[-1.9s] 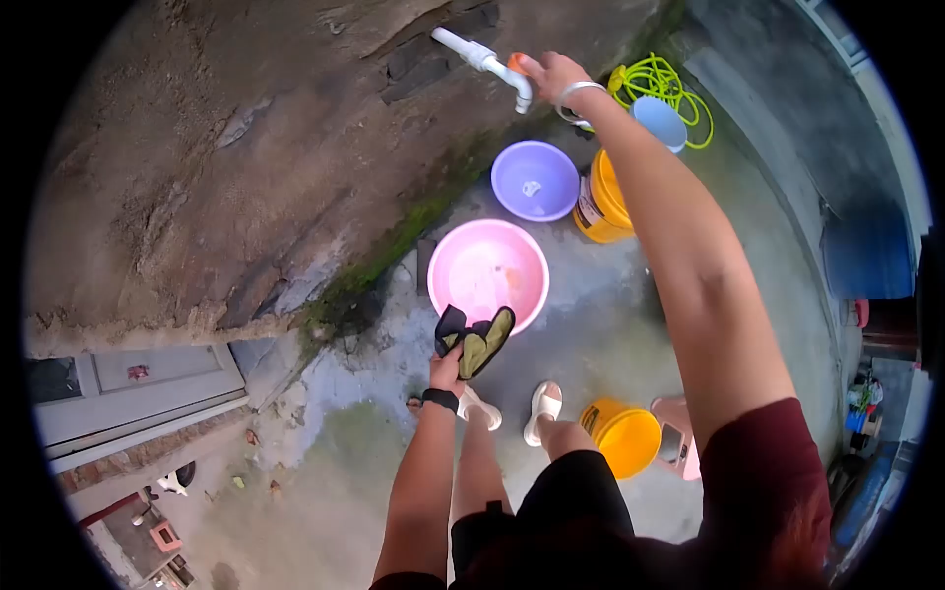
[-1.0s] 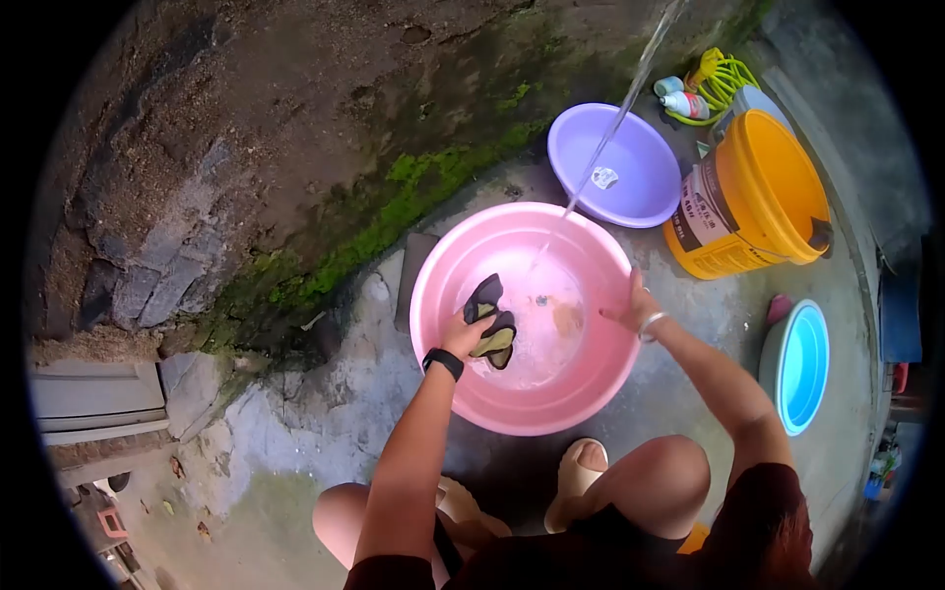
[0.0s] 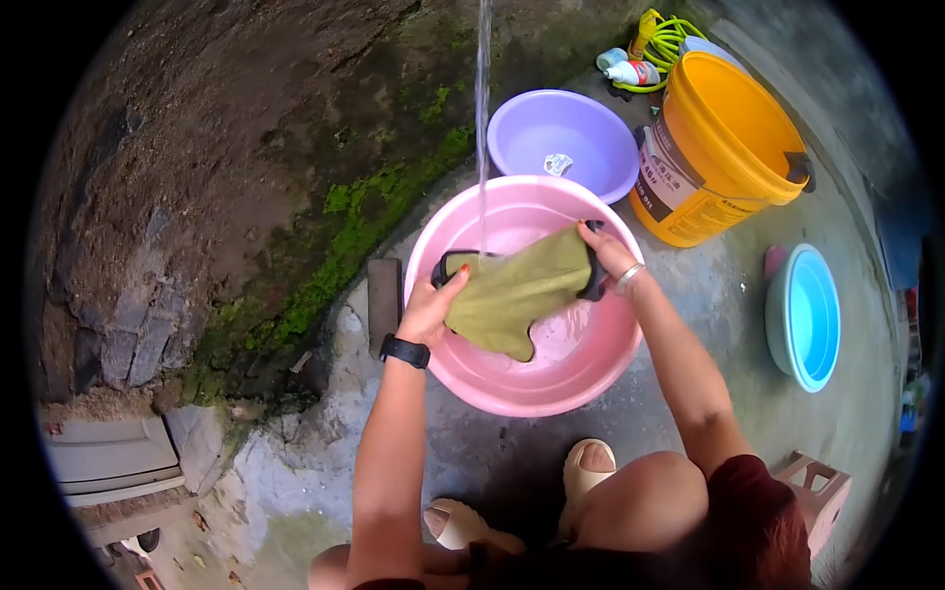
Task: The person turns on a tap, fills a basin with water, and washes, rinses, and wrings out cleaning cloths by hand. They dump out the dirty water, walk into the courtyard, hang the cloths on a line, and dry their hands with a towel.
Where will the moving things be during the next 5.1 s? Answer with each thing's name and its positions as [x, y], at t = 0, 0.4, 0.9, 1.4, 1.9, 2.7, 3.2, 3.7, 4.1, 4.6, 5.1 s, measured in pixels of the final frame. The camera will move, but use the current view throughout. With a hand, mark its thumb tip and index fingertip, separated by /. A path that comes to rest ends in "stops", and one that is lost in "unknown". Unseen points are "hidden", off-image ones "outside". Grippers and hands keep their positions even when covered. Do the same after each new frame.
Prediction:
green and dark gray cleaning cloth: [517, 289] [512, 301] [507, 320] [519, 291] [518, 284] [523, 294] [476, 317] [506, 288] [508, 332] [464, 318] [507, 280]
left hand: [470, 271]/[468, 266] [518, 350]/[513, 326] [473, 296]/[493, 318] [453, 288]/[452, 297] [495, 322]/[496, 320] [474, 314]/[464, 307] [454, 306]/[476, 300] [475, 301]/[461, 302] [472, 319]/[469, 325] [447, 302]/[473, 292] [468, 305]/[458, 304]
right hand: [580, 222]/[570, 231] [540, 270]/[548, 246] [512, 322]/[506, 312] [541, 325]/[531, 314] [546, 301]/[530, 267] [571, 302]/[559, 278] [467, 323]/[477, 319] [531, 302]/[525, 291] [509, 294]/[515, 283] [459, 329]/[476, 335] [523, 293]/[527, 285]

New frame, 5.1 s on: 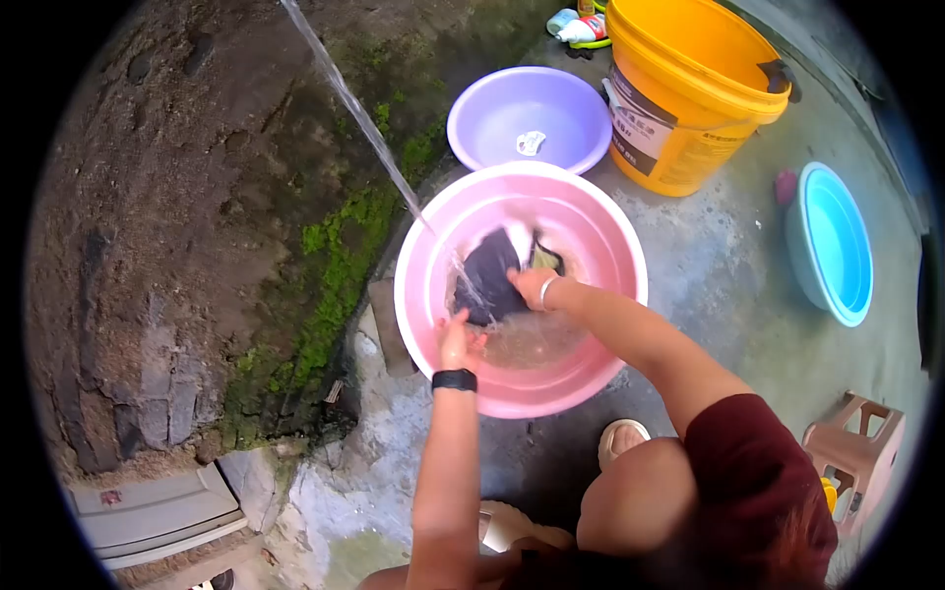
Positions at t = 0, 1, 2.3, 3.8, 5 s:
green and dark gray cleaning cloth: [498, 276] [473, 324] [572, 316] [484, 272] [387, 335]
pink plastic basin: [521, 289] [521, 289] [431, 337] [506, 286] [496, 283]
left hand: [461, 310]/[454, 310] [425, 298]/[477, 285] [296, 296]/[318, 291] [401, 337]/[393, 328] [399, 357]/[408, 348]
right hand: [516, 285]/[520, 276] [465, 353]/[469, 334] [543, 288]/[538, 296] [498, 297]/[489, 257] [385, 339]/[395, 323]

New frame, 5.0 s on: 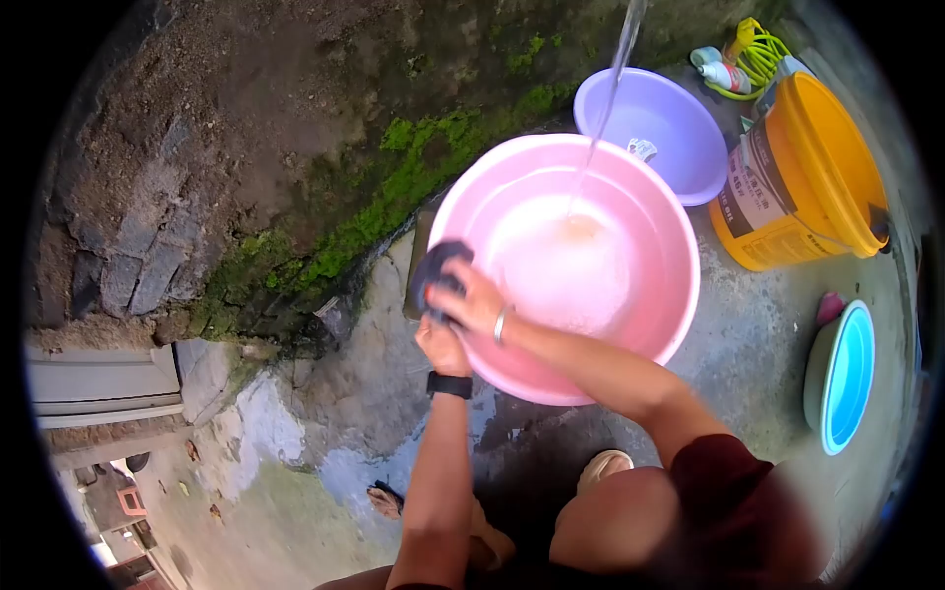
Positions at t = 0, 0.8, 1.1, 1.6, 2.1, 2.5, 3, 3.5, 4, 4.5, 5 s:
green and dark gray cleaning cloth: [440, 277] [505, 384] [669, 263] [575, 388] [602, 220] [495, 347] [476, 303] [529, 243] [479, 198] [653, 302] [588, 368]
pink plastic basin: [563, 268] [552, 280] [571, 278] [596, 295] [591, 281] [578, 297] [576, 282] [570, 290] [556, 292] [577, 305] [566, 309]
left hand: [440, 305]/[450, 299] [421, 318]/[440, 306] [459, 302]/[452, 278] [488, 302]/[473, 283] [510, 354]/[499, 348] [435, 275]/[452, 272] [457, 340]/[461, 331] [458, 254]/[437, 236] [452, 330]/[441, 317] [478, 357]/[465, 344] [459, 350]/[447, 341]
right hand: [439, 282]/[451, 266] [507, 408]/[507, 374] [689, 296]/[683, 274] [542, 371]/[547, 366] [603, 246]/[609, 227] [479, 337]/[485, 316] [476, 307]/[475, 292] [513, 270]/[518, 246] [475, 206]/[458, 196] [639, 299]/[642, 283] [592, 394]/[567, 387]

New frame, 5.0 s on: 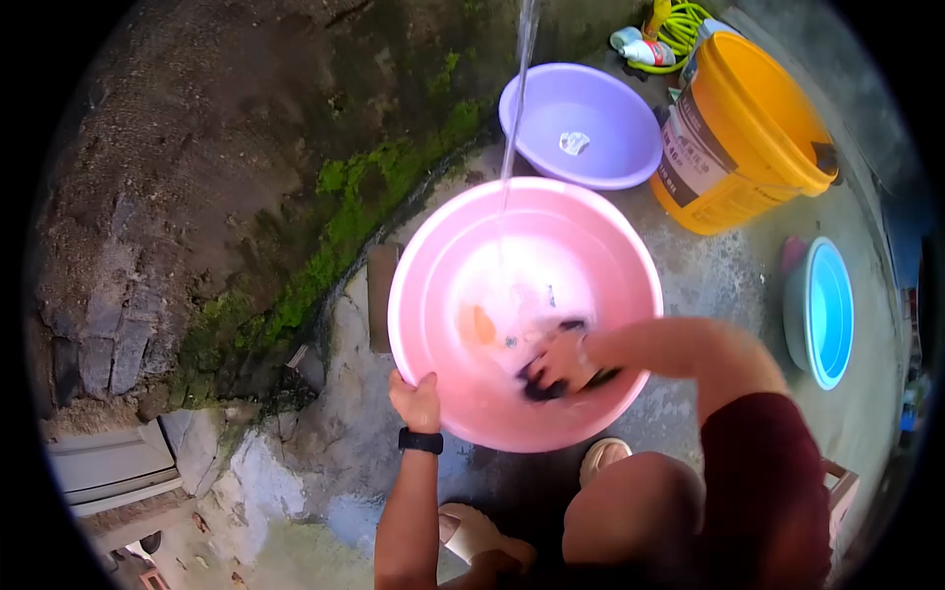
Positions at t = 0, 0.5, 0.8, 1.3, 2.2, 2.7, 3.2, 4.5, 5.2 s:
green and dark gray cleaning cloth: [561, 366] [448, 343] [480, 289] [527, 289] [496, 309] [476, 278] [488, 323] [507, 325] [445, 307]
pink plastic basin: [526, 314] [501, 300] [429, 304] [420, 274] [489, 298] stops
left hand: [430, 375]/[416, 368] [406, 362]/[387, 338] [357, 362]/[348, 314] [340, 359]/[327, 322] [480, 316]/[469, 298] [412, 246]/[413, 235] [477, 374]/[480, 350] [498, 326]/[464, 313] [417, 295]/[448, 280]
right hand: [571, 391]/[544, 388] [465, 374]/[440, 361] [487, 312]/[474, 295] [518, 245]/[515, 246] [521, 303]/[516, 292] [565, 260]/[555, 258] [486, 263]/[486, 253] [512, 312]/[512, 298] [431, 344]/[451, 348]

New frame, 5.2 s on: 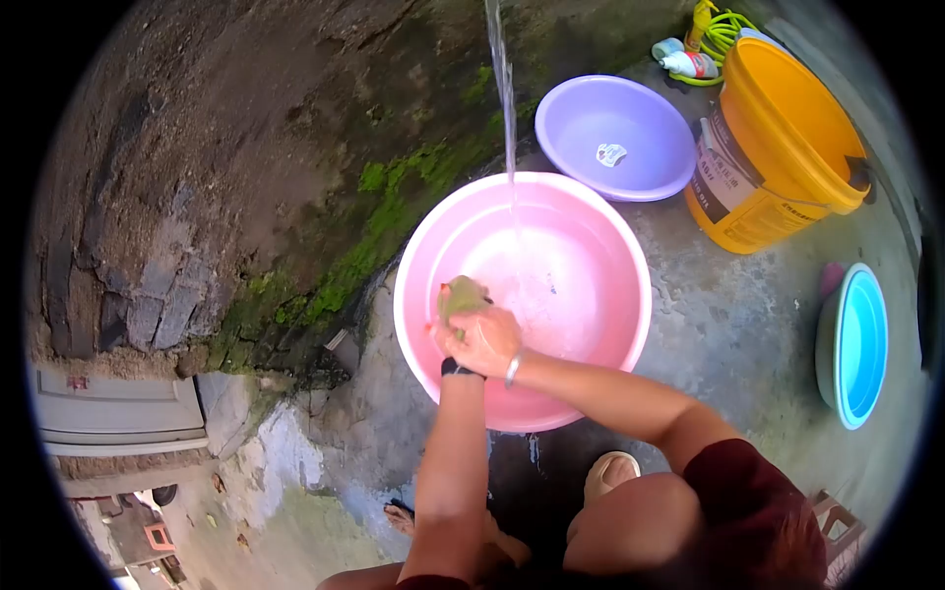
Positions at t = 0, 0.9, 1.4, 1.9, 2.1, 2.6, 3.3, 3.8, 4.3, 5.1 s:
green and dark gray cleaning cloth: [464, 302] [517, 326] [453, 328] [522, 268] [533, 318] [509, 293] [490, 285] [518, 307] [515, 281] [513, 281]
left hand: [442, 290]/[473, 279] [502, 311]/[500, 312] [434, 314]/[470, 304] [473, 286]/[458, 276] [498, 321]/[494, 317] [471, 316]/[472, 320] [484, 261]/[502, 258] [479, 301]/[457, 276] [482, 303]/[459, 297] [467, 275]/[477, 277]
right hand: [444, 333]/[463, 339] [520, 308]/[523, 307] [451, 312]/[449, 303] [548, 299]/[546, 286] [553, 258]/[558, 248] [538, 254]/[546, 239] [509, 274]/[511, 294] [556, 342]/[555, 327] [538, 273]/[527, 242] [534, 236]/[540, 236]

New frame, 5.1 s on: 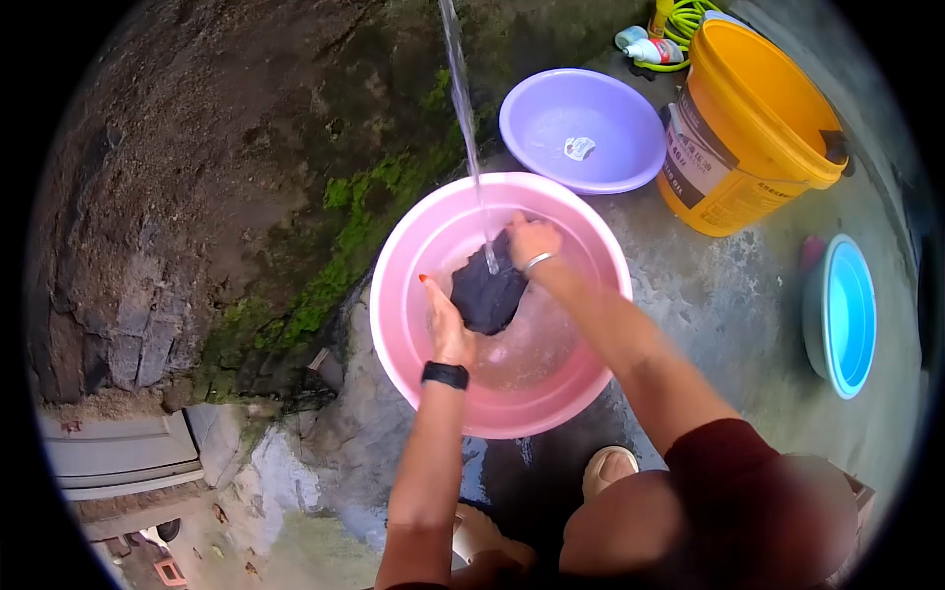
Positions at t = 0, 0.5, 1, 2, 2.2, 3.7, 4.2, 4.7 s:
green and dark gray cleaning cloth: [489, 286] [441, 328] [471, 303] [495, 252] [506, 272] [651, 280] [509, 296] [485, 301]
left hand: [441, 284]/[452, 285] [415, 308]/[452, 300] [435, 310]/[463, 313] [495, 245]/[483, 245] [509, 271]/[494, 266] [389, 383]/[384, 376] [520, 344]/[487, 295] [393, 283]/[424, 274]
right hand: [506, 239]/[513, 237] [431, 341]/[435, 325] [481, 299]/[494, 288] [496, 226]/[479, 234] [494, 243]/[478, 253] [613, 246]/[621, 240] [504, 242]/[510, 266] [569, 255]/[583, 263]

